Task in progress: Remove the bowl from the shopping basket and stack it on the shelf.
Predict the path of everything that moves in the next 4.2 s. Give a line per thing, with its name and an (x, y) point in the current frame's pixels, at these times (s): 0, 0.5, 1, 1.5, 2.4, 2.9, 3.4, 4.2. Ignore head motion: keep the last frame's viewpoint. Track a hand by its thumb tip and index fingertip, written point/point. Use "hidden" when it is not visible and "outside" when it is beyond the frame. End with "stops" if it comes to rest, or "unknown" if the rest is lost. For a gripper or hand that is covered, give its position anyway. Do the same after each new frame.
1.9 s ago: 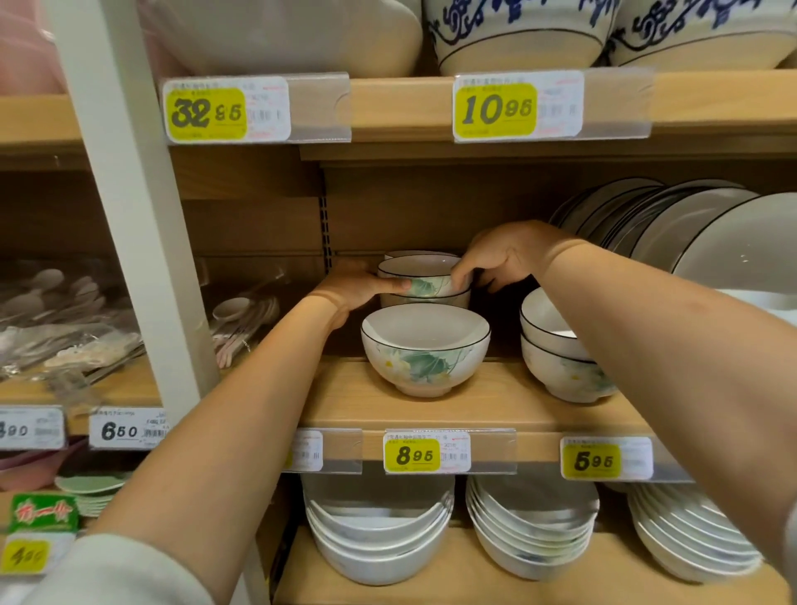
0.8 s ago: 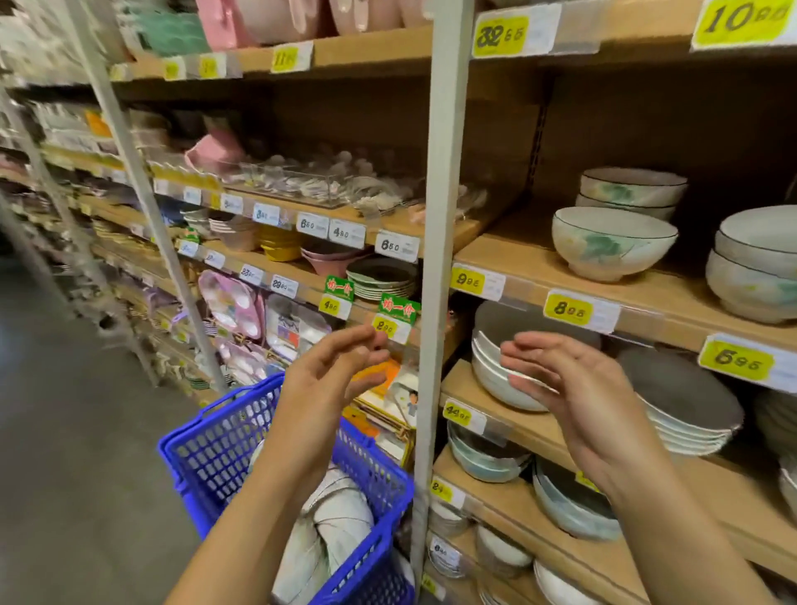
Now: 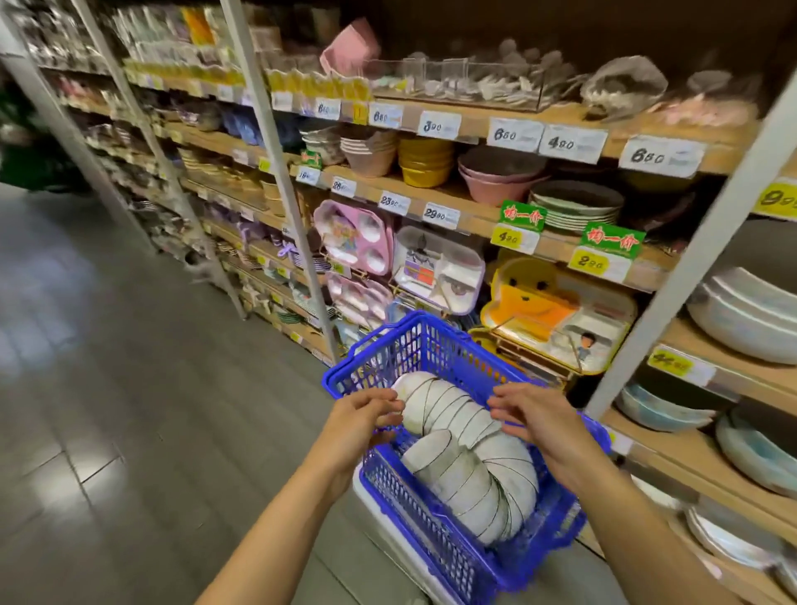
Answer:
white bowl with green floral print: (431, 454) (431, 454) (425, 450) (425, 464) (426, 431) (462, 346) (447, 236) (497, 249)
left hand: (387, 405)/(401, 399) (394, 372)/(399, 378) (405, 426)/(401, 428) (410, 456)/(412, 460) (406, 422)/(413, 423) (443, 332)/(446, 337) (440, 230)/(460, 227) (487, 211)/(532, 218)
right hand: (505, 396)/(492, 393) (453, 420)/(449, 429) (454, 442)/(458, 438) (453, 449)/(463, 437) (454, 423)/(461, 408) (502, 346)/(491, 335) (502, 211)/(491, 215) (590, 242)/(578, 231)

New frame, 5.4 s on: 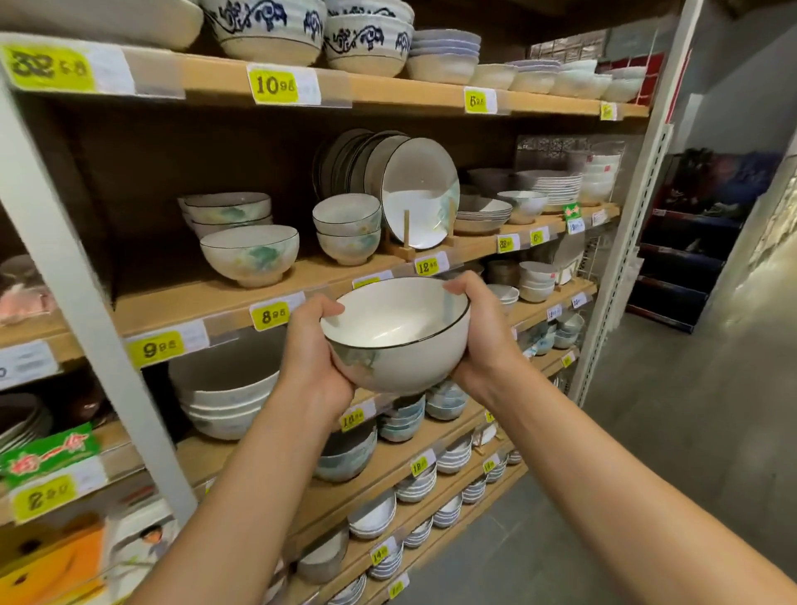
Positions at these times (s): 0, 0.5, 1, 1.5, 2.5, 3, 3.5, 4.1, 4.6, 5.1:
white bowl with green floral print: (396, 333) (308, 278) (290, 257) (298, 262) (263, 194) (250, 207) (252, 225) stops
left hand: (346, 314)/(369, 299) (259, 251)/(277, 240) (255, 248)/(252, 240) (246, 231)/(279, 232) (261, 183)/(225, 165) (245, 207)/(220, 197) (246, 228)/(223, 220) (245, 233)/(221, 222) (240, 223)/(178, 216) (215, 317)/(226, 302)
right hand: (442, 286)/(414, 291) (341, 238)/(319, 241) (324, 221)/(304, 213) (320, 214)/(286, 213) (279, 196)/(275, 177) (263, 210)/(264, 191) (263, 227)/(263, 218) (264, 232)/(266, 230) (266, 223)/(290, 193) (360, 286)/(348, 278)

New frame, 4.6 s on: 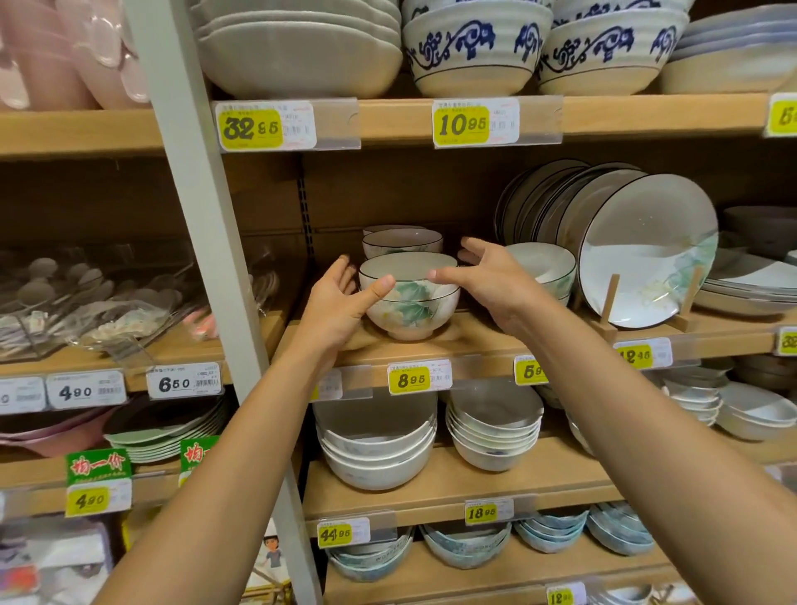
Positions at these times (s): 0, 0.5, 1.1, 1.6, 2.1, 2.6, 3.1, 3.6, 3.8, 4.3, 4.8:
left hand: (395, 277)/(345, 258) (338, 391)/(354, 375) outside unknown
right hand: (423, 277)/(460, 240) (520, 388)/(505, 373) outside outside outside outside outside outside outside outside outside

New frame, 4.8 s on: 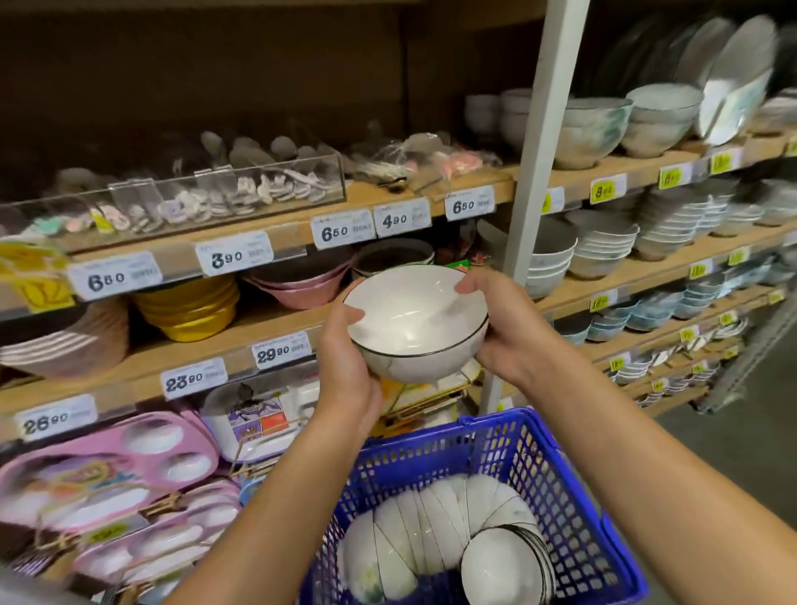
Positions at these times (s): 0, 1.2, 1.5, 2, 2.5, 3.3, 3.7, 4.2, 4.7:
white bowl with green floral print: (416, 322) outside outside outside outside (754, 139) (761, 126) (757, 100) (744, 117)
left hand: (363, 311)/(378, 290) outside outside outside (748, 159)/(747, 154) (692, 127)/(683, 121) (692, 109)/(710, 109) (747, 87)/(675, 95) (674, 106)/(678, 112)
right hand: (453, 294)/(434, 282) outside outside outside outside/(783, 149) (731, 104)/(714, 111) (741, 97)/(693, 108) (716, 82)/(709, 77) (784, 67)/(670, 104)

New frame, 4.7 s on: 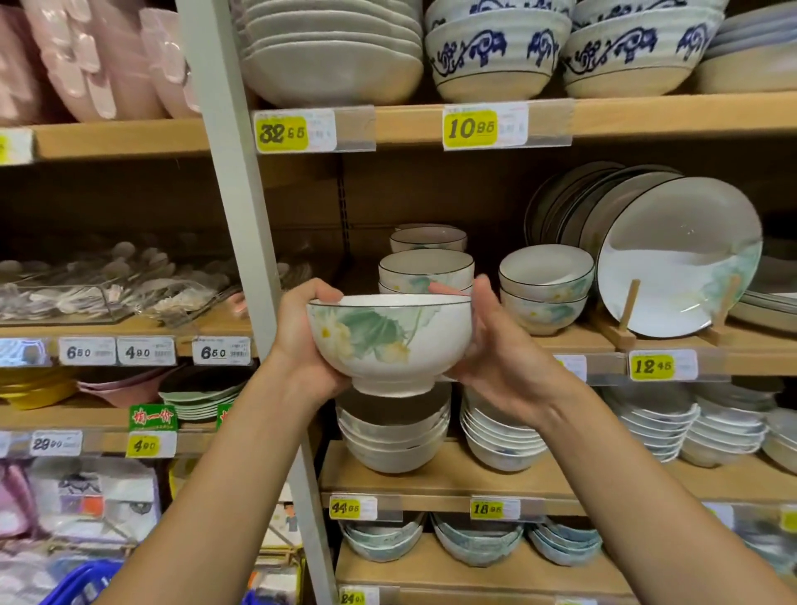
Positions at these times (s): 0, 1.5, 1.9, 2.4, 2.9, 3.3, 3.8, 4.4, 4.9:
white bowl with green floral print: (391, 342) (413, 232) (418, 217) (429, 199) (424, 201) (427, 212) (423, 219) stops
left hand: (348, 301)/(385, 306) (390, 245)/(390, 213) (395, 217)/(396, 211) (406, 189)/(405, 189) (411, 200)/(415, 198) (418, 215)/(421, 217) (417, 226)/(416, 224) (411, 214)/(412, 224) (387, 212)/(389, 221)
right hand: (460, 280)/(417, 290) (437, 255)/(436, 223) (439, 223)/(424, 211) (444, 194)/(438, 182) (439, 203)/(437, 198) (449, 221)/(444, 219) (449, 228)/(446, 229) (455, 228)/(447, 225) (457, 217)/(454, 222)

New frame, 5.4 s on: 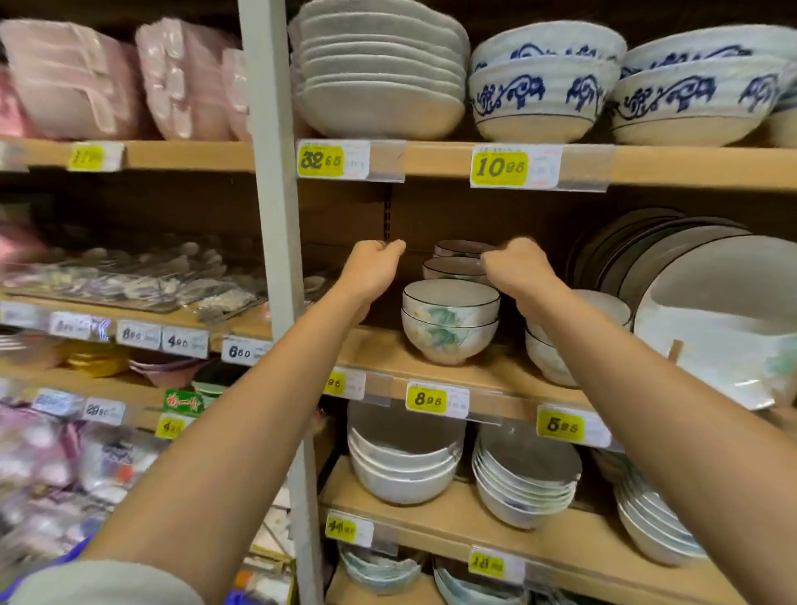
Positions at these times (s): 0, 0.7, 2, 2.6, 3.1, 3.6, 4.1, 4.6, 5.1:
white bowl with green floral print: hidden outside outside outside outside outside (89, 504) (10, 423) outside
left hand: (401, 238)/(404, 253) outside/(3, 585) outside outside outside outside (102, 469)/(129, 451) (62, 366)/(97, 371) (80, 415)/(97, 434)
right hand: (488, 255)/(489, 255) (251, 568)/(221, 555) outside outside outside outside/(178, 601) (156, 509)/(170, 473) (98, 401)/(64, 405) (80, 491)/(81, 480)

